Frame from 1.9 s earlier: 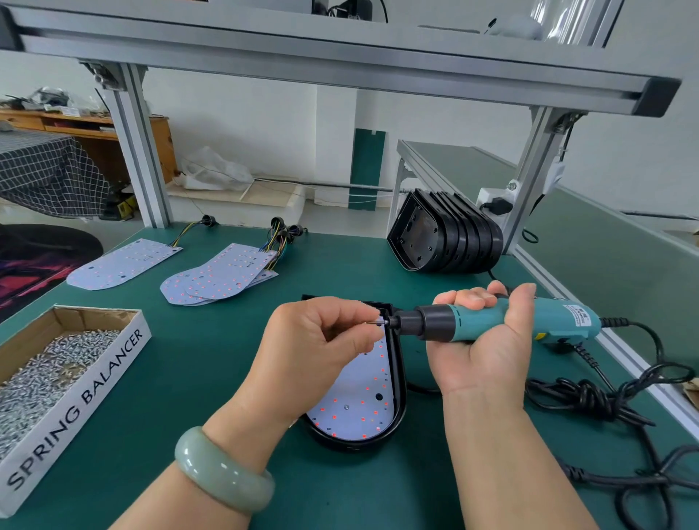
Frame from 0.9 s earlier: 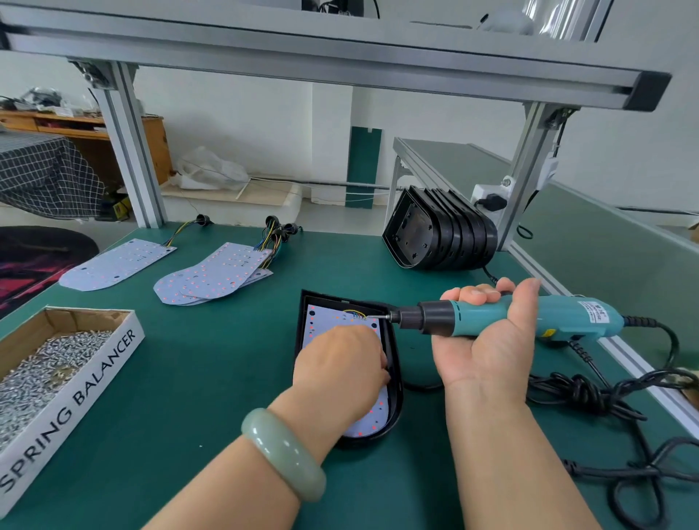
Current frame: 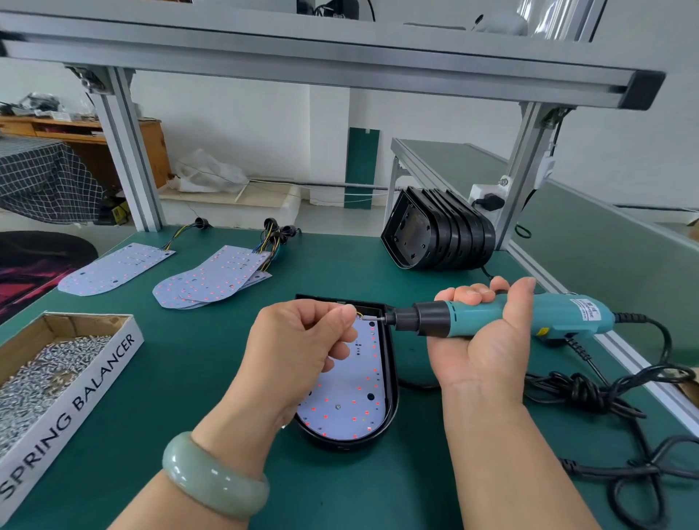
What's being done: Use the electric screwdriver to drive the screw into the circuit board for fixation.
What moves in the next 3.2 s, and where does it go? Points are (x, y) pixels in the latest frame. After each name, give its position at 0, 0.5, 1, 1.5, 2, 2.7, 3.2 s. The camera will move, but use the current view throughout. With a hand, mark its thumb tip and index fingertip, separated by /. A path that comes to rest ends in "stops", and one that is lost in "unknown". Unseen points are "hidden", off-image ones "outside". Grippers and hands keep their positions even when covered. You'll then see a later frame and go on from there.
teal electric screwdriver: (500, 317) (496, 315) (503, 316) (486, 275) (422, 238) (369, 217) (435, 200)
small silver screw: (359, 316) (369, 320) (361, 317) (340, 323) (324, 323) hidden hidden
left hand: (349, 305)/(353, 323) (360, 310)/(361, 331) (331, 275)/(328, 295) (337, 366)/(319, 374) (339, 366)/(323, 367) stops
right hand: (526, 270)/(498, 284) (516, 270)/(489, 283) (525, 272)/(496, 284) (457, 234)/(458, 252) (382, 217)/(389, 231) (319, 224)/(336, 233) (383, 188)/(396, 203)

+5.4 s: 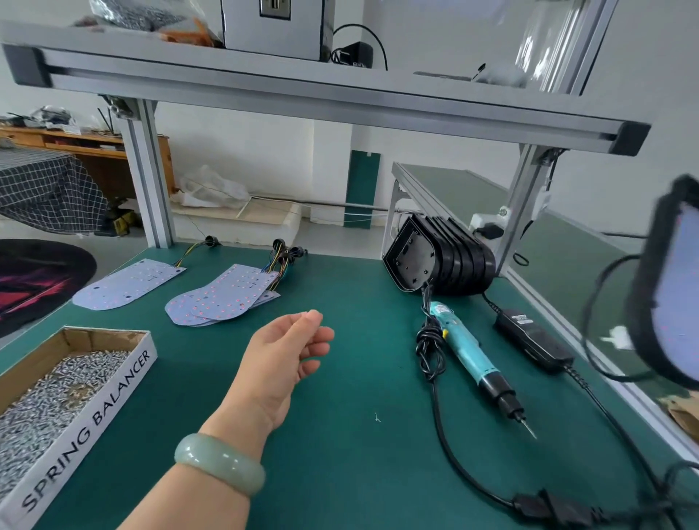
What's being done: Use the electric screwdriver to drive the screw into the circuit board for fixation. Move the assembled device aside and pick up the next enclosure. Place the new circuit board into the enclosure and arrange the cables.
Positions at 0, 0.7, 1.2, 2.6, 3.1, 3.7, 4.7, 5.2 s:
black plastic enclosure: (411, 254) (411, 254) (411, 254) (369, 243) (343, 337) (346, 348) (341, 359) (341, 359)
white LED circuit board with cable: (232, 292) (232, 292) (232, 292) (232, 292) (232, 292) (245, 285) (432, 378) (428, 373)

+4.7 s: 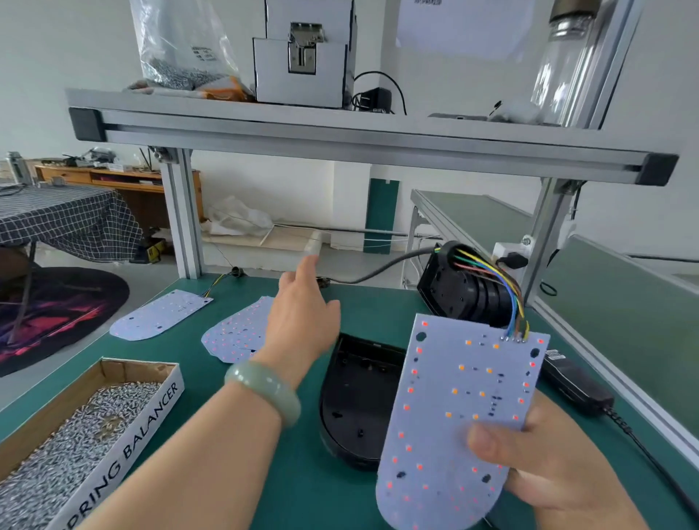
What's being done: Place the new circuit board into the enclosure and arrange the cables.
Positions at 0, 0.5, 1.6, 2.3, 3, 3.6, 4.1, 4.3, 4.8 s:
black plastic enclosure: (363, 400) (363, 400) hidden (387, 392) (403, 386) (419, 357) (398, 382) (402, 376) (380, 410)
white LED circuit board with cable: (459, 421) (454, 415) (364, 396) (291, 328) (284, 318) (305, 348) (336, 382) (343, 362) (360, 379)
left hand: (328, 297)/(315, 254) (336, 278)/(335, 283) (359, 380)/(362, 388) (268, 318)/(289, 306) (265, 317)/(291, 308) (279, 333)/(310, 340) (341, 376)/(344, 360) (328, 349)/(346, 358) (353, 373)/(364, 378)
right hand: (490, 413)/(468, 357) (454, 404)/(428, 365) (386, 363)/(368, 380) (419, 395)/(416, 401) (431, 387)/(422, 365) (440, 363)/(451, 323) (410, 365)/(407, 344) (413, 362)/(396, 344) (374, 382)/(368, 372)

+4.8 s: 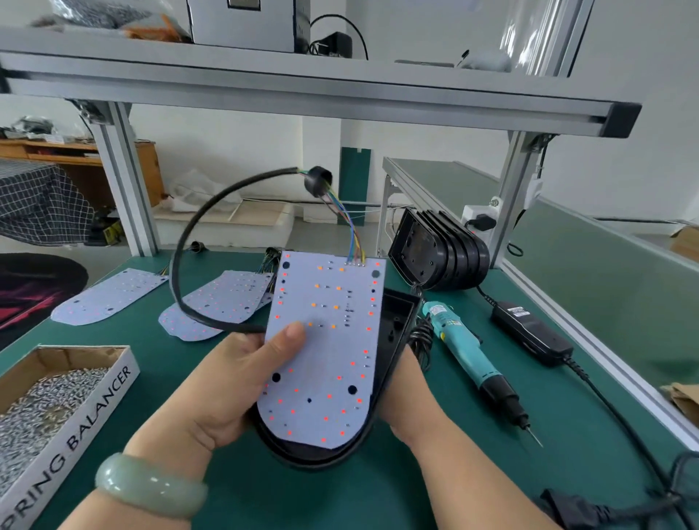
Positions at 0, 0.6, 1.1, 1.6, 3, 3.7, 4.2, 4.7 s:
black plastic enclosure: (344, 377) (321, 385) (312, 340) (324, 380) (318, 362) (315, 357) (293, 343) (297, 345)
white LED circuit board with cable: (322, 348) (293, 370) (270, 329) (295, 367) (260, 345) (272, 343) (249, 333) (253, 335)
left hand: (310, 342)/(328, 346) (288, 324)/(303, 361) (259, 305)/(293, 321) (283, 335)/(304, 356) (251, 296)/(284, 339) (253, 308)/(283, 327) (223, 296)/(260, 309) (226, 296)/(263, 316)
right hand: (342, 350)/(336, 340) (418, 335)/(441, 331) (354, 337)/(341, 354) (382, 348)/(367, 300) (343, 339)/(352, 363) (402, 344)/(394, 332) (366, 339)/(367, 289) (383, 334)/(375, 321)

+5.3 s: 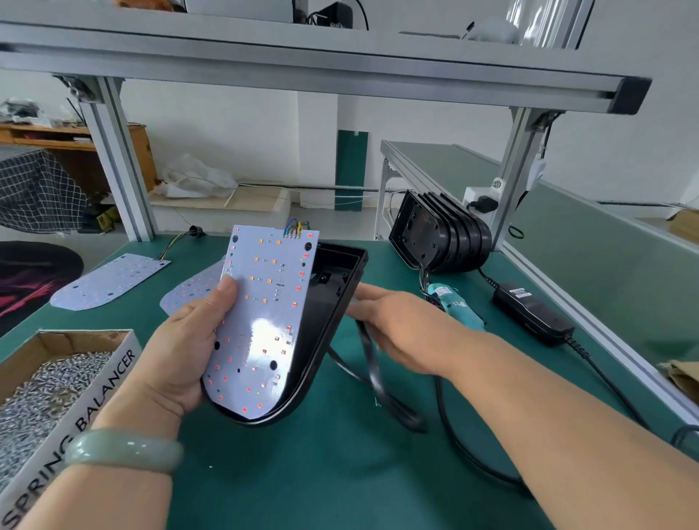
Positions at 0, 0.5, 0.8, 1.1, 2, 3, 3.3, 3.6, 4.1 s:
black plastic enclosure: (300, 330) (311, 333) (326, 332) (328, 330) (324, 336) (310, 317) (318, 315) (324, 299) (335, 322)
white LED circuit board with cable: (261, 320) (282, 325) (300, 325) (308, 324) (295, 327) (295, 314) (314, 316) (324, 301) (334, 323)
left hand: (233, 283)/(270, 293) (257, 283)/(277, 317) (256, 287)/(288, 316) (274, 292)/(299, 312) (266, 286)/(287, 321) (271, 272)/(258, 326) (301, 305)/(300, 303) (314, 292)/(265, 258) (321, 308)/(317, 306)
right hand: (360, 322)/(314, 305) (342, 224)/(328, 255) (328, 272)/(333, 285) (359, 266)/(363, 270) (342, 275)/(340, 290) (369, 240)/(339, 261) (344, 286)/(352, 265) (357, 273)/(363, 256) (370, 270)/(360, 269)

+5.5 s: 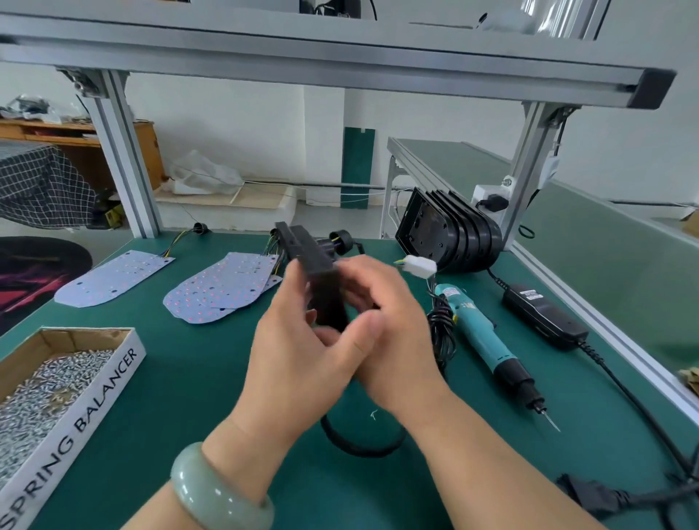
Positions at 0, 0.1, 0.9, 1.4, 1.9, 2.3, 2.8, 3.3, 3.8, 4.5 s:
black plastic enclosure: (315, 282) (291, 293) (312, 283) (244, 282) (256, 270) (304, 276) (317, 286) (327, 286) stops
left hand: (380, 312)/(346, 265) (326, 277)/(309, 275) (298, 275)/(273, 263) (293, 272)/(331, 290) (285, 262)/(311, 270) (342, 318)/(346, 330) (324, 304)/(337, 269) (334, 297)/(355, 288) (338, 294)/(354, 283) (341, 322)/(345, 312)
right hand: (312, 325)/(322, 265) (318, 328)/(308, 270) (356, 278)/(376, 313) (310, 302)/(305, 290) (319, 313)/(310, 288) (369, 292)/(355, 269) (351, 304)/(345, 263) (357, 289)/(370, 270) (351, 292)/(358, 273) (369, 282)/(367, 247)

